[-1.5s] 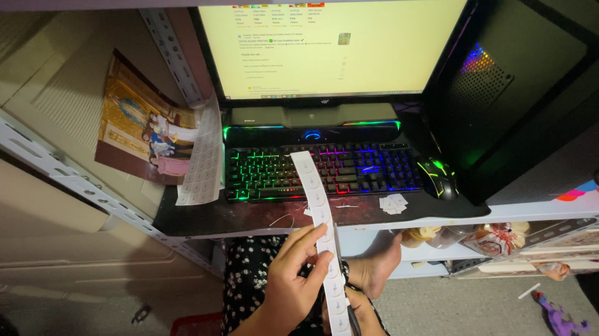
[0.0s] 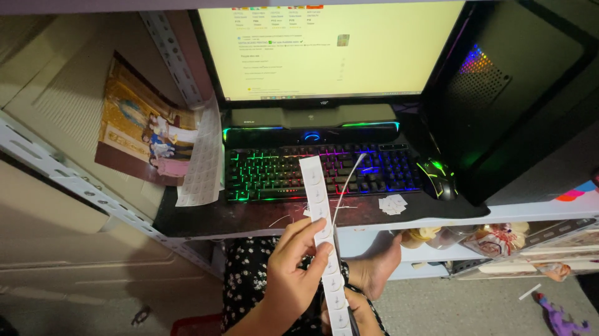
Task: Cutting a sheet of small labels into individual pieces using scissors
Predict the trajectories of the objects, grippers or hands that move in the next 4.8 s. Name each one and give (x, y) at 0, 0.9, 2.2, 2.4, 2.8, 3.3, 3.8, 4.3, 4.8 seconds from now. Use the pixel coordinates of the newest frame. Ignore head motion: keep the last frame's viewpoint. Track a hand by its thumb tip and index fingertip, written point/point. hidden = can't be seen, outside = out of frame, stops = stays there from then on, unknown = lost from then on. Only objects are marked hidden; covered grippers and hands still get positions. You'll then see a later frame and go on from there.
white label strip: (326, 246) (327, 248) (332, 254) (332, 254) (327, 260) (331, 266) (335, 271) (336, 272) (337, 277)
black-handled scissors: (343, 287) (341, 280) (345, 282) (345, 282) (342, 288) (343, 283) (346, 277) stops
left hand: (325, 245)/(323, 222) (325, 247)/(324, 224) (333, 259)/(332, 236) (332, 259)/(332, 236) (323, 242)/(326, 224) (325, 248)/(327, 226) (330, 255)/(332, 235) (333, 258)/(332, 235) (330, 254)/(335, 235)
right hand: (321, 314)/(328, 316) (321, 314)/(329, 318) (326, 304)/(323, 297) (323, 308)/(316, 290) (321, 314)/(324, 313) (327, 317)/(327, 297) (324, 309)/(320, 299) (323, 310)/(322, 307) (321, 316)/(328, 313)

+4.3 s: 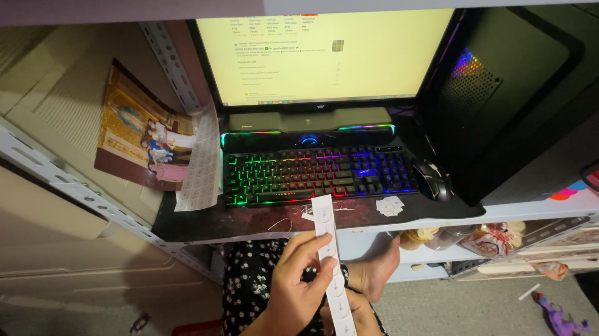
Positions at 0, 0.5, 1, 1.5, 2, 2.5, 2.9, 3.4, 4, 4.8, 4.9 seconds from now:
white label strip: (333, 274) (334, 280) (334, 281) (337, 284) (335, 285) (289, 265) (290, 276) (291, 254) (286, 244) (258, 235) (259, 238)
black-handled scissors: (343, 278) (344, 278) (344, 277) (346, 276) (344, 275) (372, 245) (377, 209) (367, 218) (374, 225) (323, 295) (322, 292)
left hand: (330, 261)/(329, 238) (327, 256)/(331, 238) (329, 258)/(332, 240) (333, 263)/(336, 243) (330, 263)/(334, 244) (287, 227)/(278, 192) (307, 275)/(293, 275) (314, 328)/(321, 309) (296, 278)/(290, 272) (284, 232)/(300, 233) (288, 234)/(298, 237)
right hand: (322, 314)/(321, 311) (320, 319)/(327, 316) (324, 308)/(324, 314) (325, 304)/(327, 314) (320, 307)/(327, 314) (347, 266)/(349, 267) (342, 237)/(349, 229) (333, 245)/(340, 238) (336, 249)/(345, 245) (323, 328)/(320, 329) (322, 325)/(318, 328)

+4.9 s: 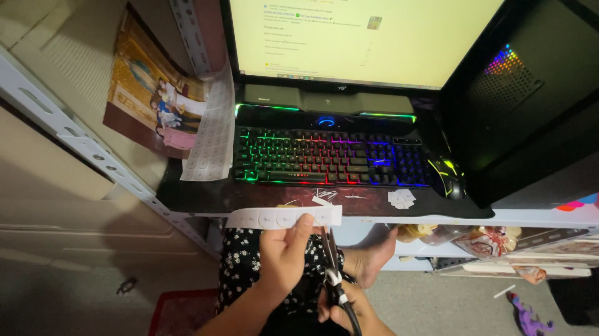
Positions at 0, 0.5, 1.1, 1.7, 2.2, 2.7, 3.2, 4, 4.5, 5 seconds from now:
white label strip: (277, 218) (277, 232) (274, 234) (276, 235) (275, 235) (274, 235) (275, 234) (275, 233) (274, 229) (287, 151)
black-handled scissors: (333, 278) (331, 269) (330, 266) (330, 265) (330, 264) (329, 264) (329, 264) (329, 263) (330, 261) (346, 257)
left hand: (309, 218)/(317, 221) (307, 230)/(311, 223) (307, 228)/(311, 219) (307, 228)/(310, 220) (306, 229)/(309, 219) (306, 229)/(309, 219) (307, 228)/(309, 219) (307, 228)/(307, 218) (305, 225)/(305, 216) (310, 206)/(319, 199)
right hand: (333, 311)/(325, 312) (340, 299)/(318, 306) (339, 296)/(318, 307) (340, 295)/(318, 306) (339, 295)/(318, 306) (336, 294)/(319, 307) (337, 294)/(319, 307) (334, 293)/(322, 308) (333, 291)/(320, 307) (343, 285)/(332, 294)

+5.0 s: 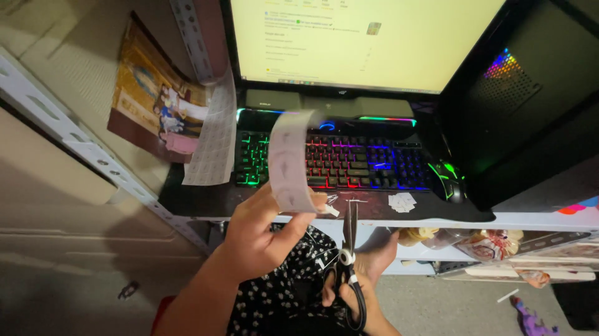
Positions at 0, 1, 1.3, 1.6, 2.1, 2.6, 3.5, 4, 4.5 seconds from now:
white label strip: (287, 154) (307, 177) (308, 180) stops
black-handled scissors: (346, 259) (332, 272) stops
left hand: (310, 209)/(319, 201) (316, 226)/(315, 205) (321, 232)/(317, 208) stops
right hand: (343, 287)/(333, 297) (336, 299)/(326, 312) stops

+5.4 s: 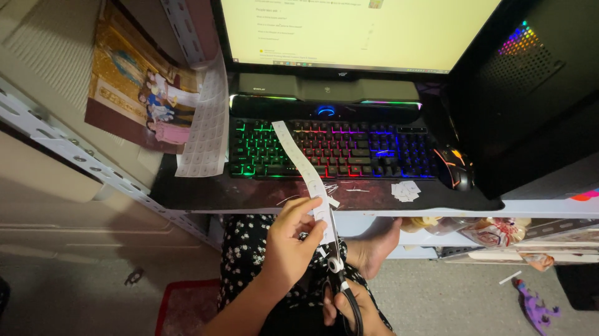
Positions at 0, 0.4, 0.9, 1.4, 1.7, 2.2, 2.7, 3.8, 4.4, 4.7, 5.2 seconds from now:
white label strip: (312, 177) (313, 178) (316, 183) (315, 184) (319, 188) (319, 190) (322, 198) (321, 202) (326, 210) (325, 210) (327, 214)
left hand: (323, 224)/(321, 201) (322, 223)/(321, 201) (325, 228)/(324, 204) (322, 218)/(324, 202) (326, 226)/(325, 204) (328, 228)/(325, 203) (328, 227)/(327, 205) (325, 223)/(327, 208) stops
right hand: (338, 295)/(329, 303) (339, 296)/(334, 310) (339, 293)/(332, 309) (339, 296)/(332, 307) (340, 295)/(331, 308) (338, 296)/(333, 309) (325, 295)/(334, 308) stops

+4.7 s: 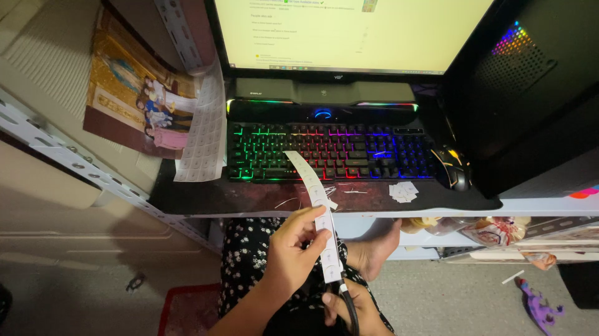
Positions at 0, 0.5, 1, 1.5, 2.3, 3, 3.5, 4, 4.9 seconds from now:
white label strip: (322, 213) (324, 217) (326, 221) (327, 222) (329, 226) (330, 233) (329, 229) (327, 228) (331, 234)
right hand: (325, 296)/(333, 310) (325, 296)/(329, 308) (325, 294)/(332, 310) (326, 293)/(332, 309) (329, 293)/(332, 307) (322, 312)/(329, 298) stops

